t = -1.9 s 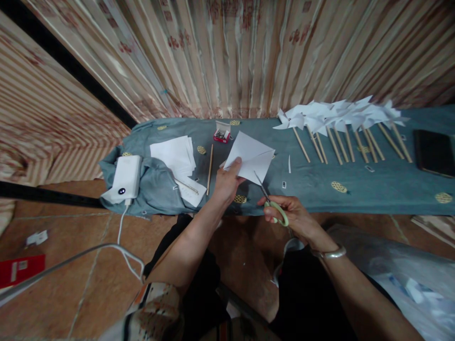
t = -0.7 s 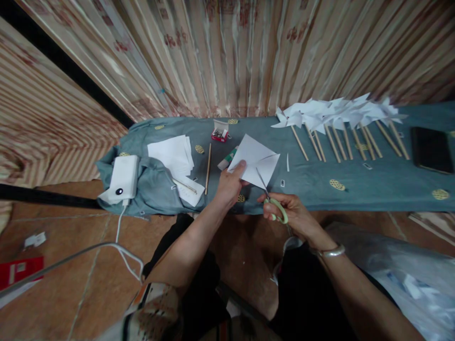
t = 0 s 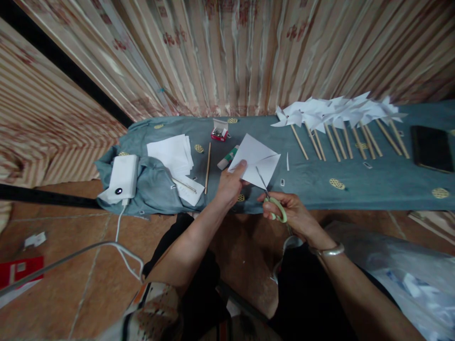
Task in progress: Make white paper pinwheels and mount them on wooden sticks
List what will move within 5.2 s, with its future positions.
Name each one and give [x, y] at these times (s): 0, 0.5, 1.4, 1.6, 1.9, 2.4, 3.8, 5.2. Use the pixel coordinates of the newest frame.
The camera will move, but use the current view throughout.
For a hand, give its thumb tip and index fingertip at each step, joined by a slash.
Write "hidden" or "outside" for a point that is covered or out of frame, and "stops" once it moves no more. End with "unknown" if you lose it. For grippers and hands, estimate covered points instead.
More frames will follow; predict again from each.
white paper square: [255, 160] [256, 161] [242, 155] [254, 164] [259, 170] [254, 174] stops
green-handled scissors: [268, 196] [268, 196] [288, 195] [302, 185] [299, 174] [297, 166] stops
green and white glue stick: [228, 158] [228, 158] [228, 158] [228, 158] [228, 158] [229, 152] [255, 159] [257, 159]
left hand: [249, 159]/[248, 163] [249, 158]/[248, 163] [238, 153]/[236, 155] [250, 162]/[247, 163] [262, 172]/[258, 172] [236, 170]/[238, 156] [229, 168]/[232, 162] [258, 192]/[261, 183]
right hand: [262, 204]/[260, 204] [260, 205]/[260, 204] [280, 207]/[281, 200] [297, 191]/[305, 182] [299, 180]/[307, 173] [297, 171]/[304, 166] [273, 157]/[265, 163] [257, 171]/[260, 167]

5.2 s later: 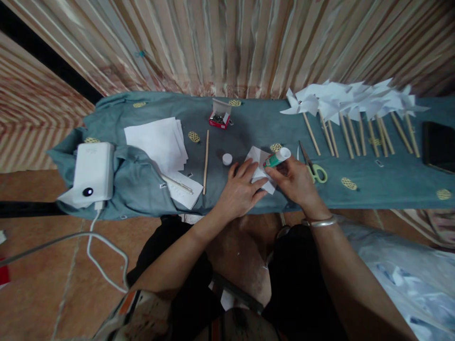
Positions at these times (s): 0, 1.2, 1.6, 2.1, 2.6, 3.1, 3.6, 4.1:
left hand: [265, 193]/[268, 182] [264, 188]/[265, 182] [263, 179]/[264, 177] [265, 190]/[268, 179] stops

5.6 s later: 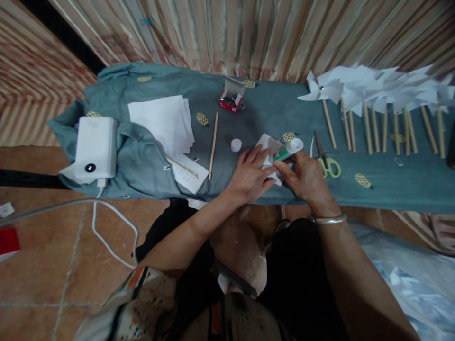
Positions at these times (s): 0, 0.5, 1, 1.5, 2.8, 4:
green and white glue stick: [287, 151] [285, 151] [283, 148] [306, 140] [311, 146] [304, 152]
white glue stick cap: [236, 145] [236, 145] [236, 145] [236, 145] [236, 144] [271, 153]
left hand: [272, 181]/[276, 170] [273, 181]/[275, 171] [272, 181]/[275, 171] [272, 182]/[277, 170] [237, 152]/[241, 139] [273, 156]/[269, 150]
right hand: [274, 161]/[278, 156] [273, 162]/[277, 154] [271, 159]/[275, 150] [286, 148]/[290, 144] [311, 144]/[306, 150] [310, 154]/[310, 151]

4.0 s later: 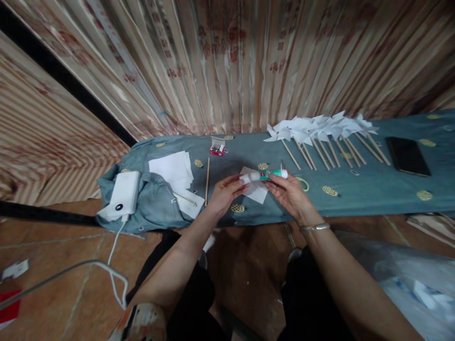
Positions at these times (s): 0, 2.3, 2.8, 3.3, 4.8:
green and white glue stick: [269, 175] [225, 180] stops
white glue stick cap: [245, 179] [216, 187] stops
left hand: [246, 181]/[244, 178] [222, 191]/[218, 178] [222, 192]/[220, 181] [225, 195]/[222, 178] [245, 204]/[246, 204]

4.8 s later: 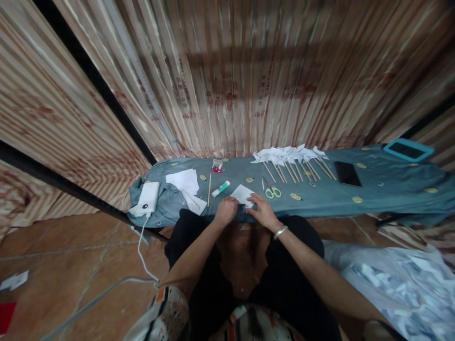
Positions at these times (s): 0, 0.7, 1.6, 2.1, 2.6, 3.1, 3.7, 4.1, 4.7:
right hand: [248, 208]/[246, 201] [244, 202]/[244, 205] [249, 201]/[246, 201] [249, 205]/[242, 201] [247, 208]/[243, 203] [250, 207]/[245, 201] [247, 199]/[244, 201] [247, 207]/[244, 208] [246, 202]/[245, 204]

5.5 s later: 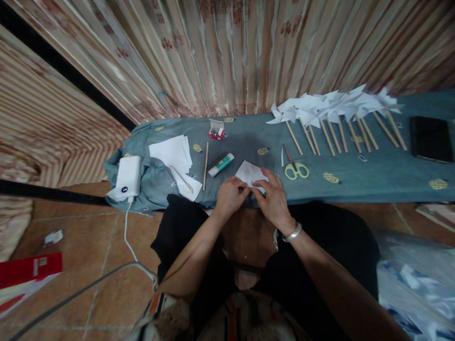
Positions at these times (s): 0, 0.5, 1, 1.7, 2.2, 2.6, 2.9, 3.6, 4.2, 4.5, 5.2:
left hand: [247, 188]/[248, 191] [247, 188]/[248, 191] [247, 188]/[247, 189] [247, 191]/[251, 189] [244, 189]/[247, 186] [240, 186]/[245, 178] [242, 185]/[243, 176] [249, 193]/[250, 193] stops
right hand: [254, 187]/[251, 185] [258, 188]/[248, 182] [256, 189]/[247, 184] [264, 185]/[254, 175] [265, 190]/[258, 182] [264, 191]/[258, 183] [264, 190]/[257, 183] [262, 194]/[256, 187] [256, 192]/[255, 191] [254, 186]/[251, 187] [252, 185]/[251, 189]

